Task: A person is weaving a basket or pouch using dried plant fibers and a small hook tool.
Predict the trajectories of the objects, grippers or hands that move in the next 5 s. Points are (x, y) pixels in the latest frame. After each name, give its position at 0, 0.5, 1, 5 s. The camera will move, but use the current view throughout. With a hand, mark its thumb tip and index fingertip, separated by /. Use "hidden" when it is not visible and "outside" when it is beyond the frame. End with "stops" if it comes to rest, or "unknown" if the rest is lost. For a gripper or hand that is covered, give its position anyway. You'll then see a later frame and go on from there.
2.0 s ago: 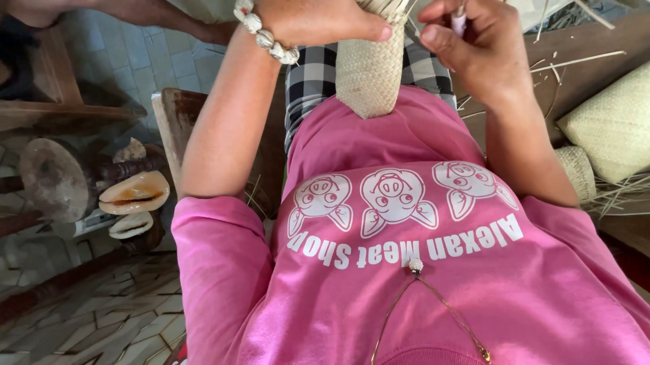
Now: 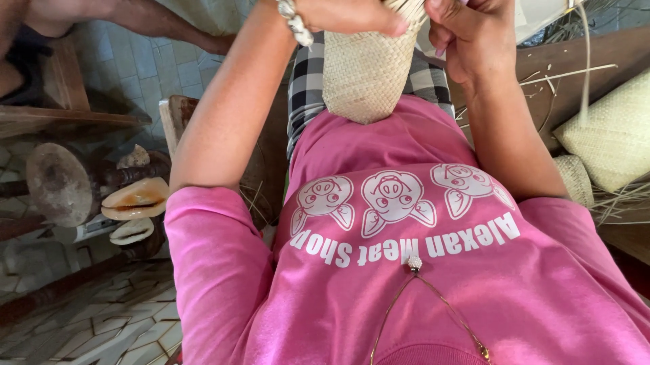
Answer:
small pink-handled hook tool: (442, 48) (470, 13) (474, 9) hidden
right hand: outside/(440, 9) (411, 25)/(435, 20) (419, 4)/(437, 11) (470, 24)/outside

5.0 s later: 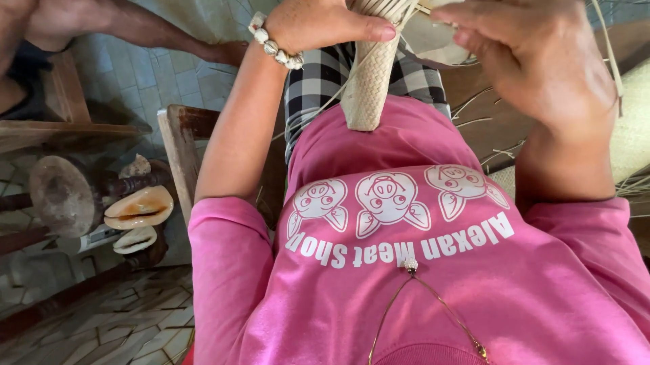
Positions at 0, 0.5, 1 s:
right hand: (463, 27)/(441, 3) (434, 15)/(427, 17) (433, 13)/(421, 17)

